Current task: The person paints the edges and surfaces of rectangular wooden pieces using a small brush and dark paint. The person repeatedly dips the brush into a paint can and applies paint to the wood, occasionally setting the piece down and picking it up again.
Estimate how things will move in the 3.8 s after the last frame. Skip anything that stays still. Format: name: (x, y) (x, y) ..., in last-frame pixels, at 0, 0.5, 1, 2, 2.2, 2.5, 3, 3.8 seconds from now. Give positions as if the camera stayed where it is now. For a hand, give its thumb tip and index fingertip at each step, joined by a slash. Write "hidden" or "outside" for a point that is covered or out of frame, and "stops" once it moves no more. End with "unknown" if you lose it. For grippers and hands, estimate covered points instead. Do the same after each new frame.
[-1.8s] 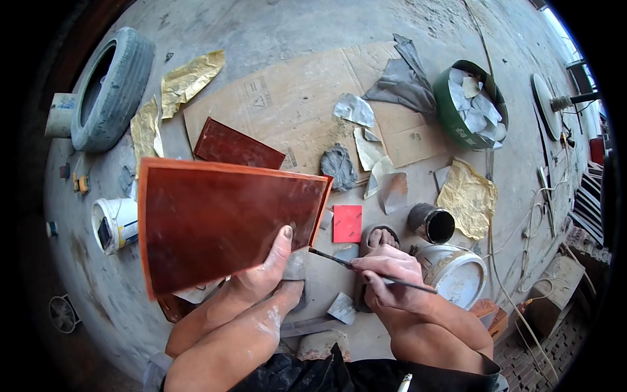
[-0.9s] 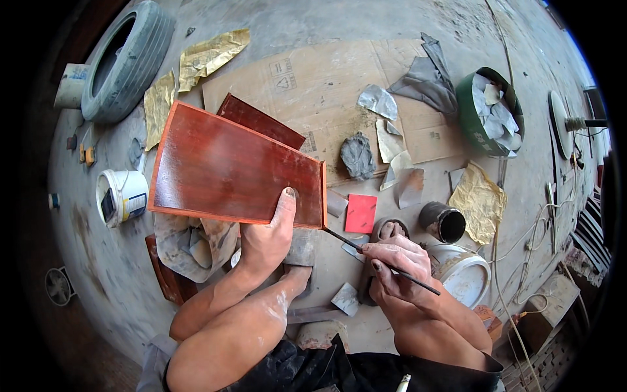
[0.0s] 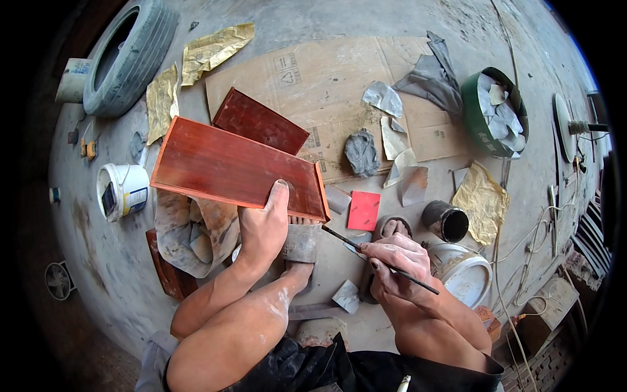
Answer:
red-brown wooden panel with end lip: (239, 170) (237, 170) (239, 171) (271, 172) (278, 173) (275, 168) (275, 166) (290, 176)
thin black paintbrush: (380, 260) (378, 256) (379, 256) (467, 229) (456, 227) (455, 226) (496, 235) (434, 234)
left hand: (280, 183)/(284, 186) (277, 183)/(283, 183) (278, 181)/(282, 179) (284, 190)/(277, 163) (291, 189)/(283, 164) (292, 190)/(290, 168) (291, 188)/(291, 168) (290, 191)/(297, 168)
right hand: (373, 258)/(368, 247) (373, 255)/(368, 244) (372, 254)/(368, 246) (463, 227)/(461, 225) (449, 232)/(448, 224) (448, 226)/(447, 222) (498, 230)/(488, 235) (447, 243)/(432, 226)

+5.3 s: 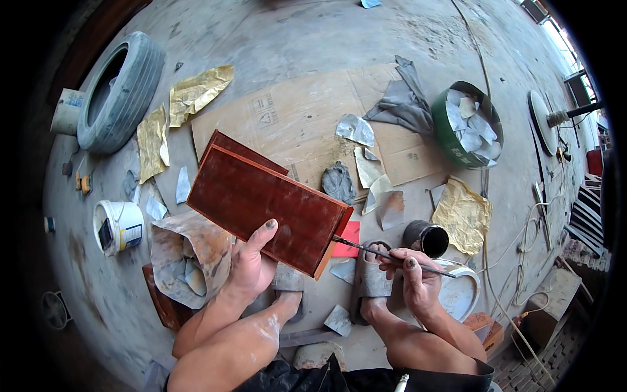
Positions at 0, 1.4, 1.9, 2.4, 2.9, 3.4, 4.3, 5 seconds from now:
red-brown wooden panel with end lip: (267, 212) (261, 208) (260, 208) (265, 210) (264, 210) (272, 217) (263, 206) (269, 229)
thin black paintbrush: (394, 258) (389, 260) (381, 274) (403, 239) (415, 231) (418, 233) (423, 225) (363, 207)
left hand: (271, 222)/(276, 200) (269, 220)/(272, 198) (266, 218)/(273, 198) (270, 223)/(275, 202) (269, 230)/(273, 207) (266, 225)/(279, 212) (276, 232)/(284, 209) (292, 228)/(289, 185)
right hand: (409, 261)/(392, 251) (401, 262)/(385, 255) (390, 273)/(374, 270) (416, 242)/(399, 231) (429, 233)/(412, 224) (439, 238)/(421, 227) (421, 236)/(406, 225) (361, 247)/(359, 233)

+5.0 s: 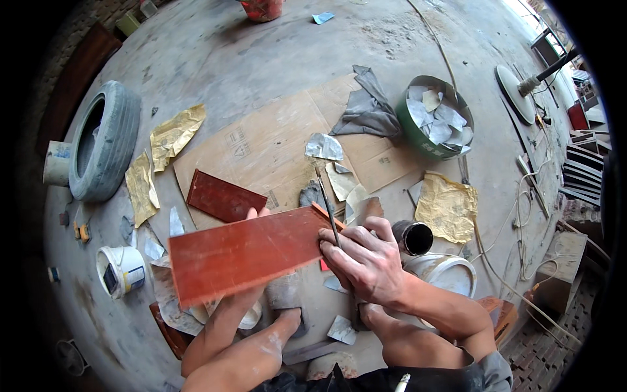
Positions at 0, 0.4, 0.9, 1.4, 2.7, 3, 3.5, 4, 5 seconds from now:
red-brown wooden panel with end lip: (250, 254) (267, 218) (229, 229) (258, 249) (262, 266) (265, 263) (268, 262) (267, 257) (260, 248)
thin black paintbrush: (331, 220) (325, 236) (382, 247) (370, 258) (373, 254) (375, 253) (368, 260) (365, 265) (356, 280)
left hand: (268, 250)/(264, 212) (284, 234)/(295, 235) (260, 257)/(259, 241) (279, 271)/(286, 263) (280, 275)/(285, 273) (279, 281)/(281, 270) (281, 276)/(286, 263) stops
right hand: (336, 258)/(330, 245) (333, 259)/(323, 239) (386, 248)/(370, 241) (371, 259)/(363, 250) (373, 256)/(364, 246) (374, 256)/(366, 246) (368, 263)/(359, 252) (366, 269)/(356, 257) (358, 283)/(347, 273)

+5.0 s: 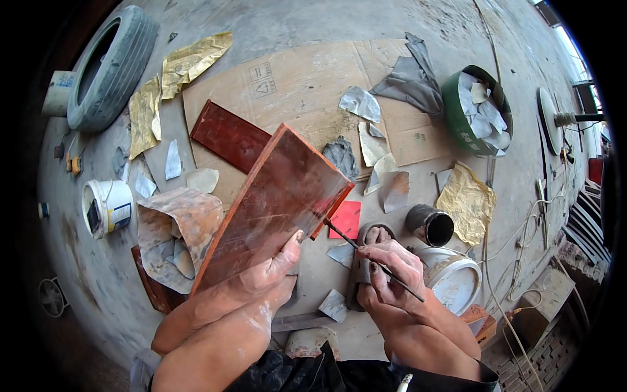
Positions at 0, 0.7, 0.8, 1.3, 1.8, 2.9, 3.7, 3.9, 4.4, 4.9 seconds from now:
red-brown wooden panel with end lip: (274, 204) (275, 198) (267, 201) (276, 204) (262, 181) (255, 186) (270, 192) stops
thin black paintbrush: (374, 261) (367, 269) (364, 272) (375, 262) (463, 231) (480, 236) (426, 237) (425, 237) (415, 244) (417, 235)
left hand: (298, 239)/(309, 228) (303, 234)/(313, 224) (297, 239)/(306, 229) (300, 241)/(308, 231) (268, 214)/(272, 207) (249, 203)/(255, 180) (255, 207)/(262, 184) (258, 206)/(263, 179) stops
right hand: (375, 264)/(368, 252) (370, 273)/(359, 261) (366, 276)/(355, 263) (375, 264)/(367, 252) (463, 225)/(463, 221) (487, 228)/(474, 234) (447, 241)/(428, 232) (442, 242)/(425, 230) (430, 248)/(412, 237) (435, 243)/(418, 230)

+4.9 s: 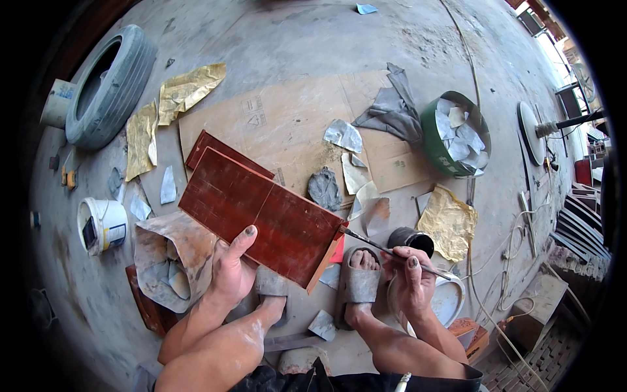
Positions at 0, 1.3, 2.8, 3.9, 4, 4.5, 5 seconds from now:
red-brown wooden panel with end lip: (262, 219) (254, 213) (256, 213) (287, 238) (288, 242) (305, 246) (399, 188)
thin black paintbrush: (396, 255) (375, 281) (382, 269) (370, 214) (359, 212) (363, 242) (437, 196)
left hand: (250, 230)/(256, 206) (245, 224)/(247, 202) (248, 224)/(254, 202) (270, 227)/(286, 227) (273, 230)/(292, 231) (280, 220)/(313, 238) outside/(313, 381)
right hand: (412, 260)/(396, 250) (387, 283)/(371, 279) (394, 271)/(376, 267) (349, 241)/(360, 205) (341, 247)/(350, 211) (354, 240)/(356, 231) (426, 218)/(427, 210)

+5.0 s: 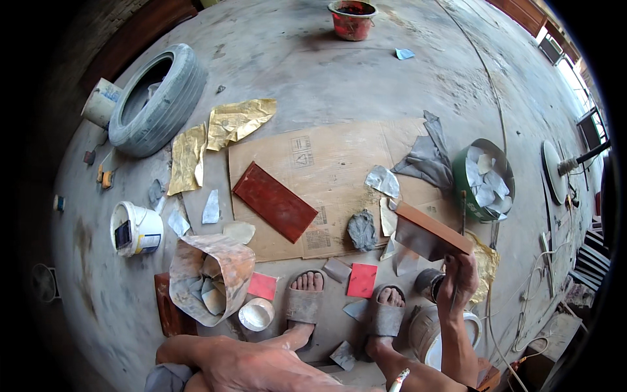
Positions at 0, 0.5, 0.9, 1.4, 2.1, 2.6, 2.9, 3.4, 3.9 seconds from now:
red-brown wooden panel with end lip: (429, 232) (430, 236) (433, 235) (418, 239) (390, 259) (346, 297) (341, 303) (335, 297) (339, 290)
thin black paintbrush: (461, 240) (463, 240) (464, 247) (447, 257) (430, 290) (402, 292) (421, 294) (462, 314) (449, 303)
lit white cigarette: (399, 381) (378, 376) (294, 240) (359, 317) outside stops
left hand: outside/(347, 388) outside (300, 272)/(304, 245) (331, 345)/(363, 326) (345, 343)/(362, 302) (340, 268)/(347, 265) (330, 265)/(338, 265) (325, 266)/(331, 264) (325, 271)/(330, 258)
right hand: (451, 259)/(452, 253) (452, 262)/(452, 259) (454, 262)/(454, 257) (437, 260)/(439, 255) (415, 270)/(416, 271) (380, 277)/(374, 276) (421, 283)/(413, 268) (470, 306)/(464, 310) (442, 300)/(444, 293)

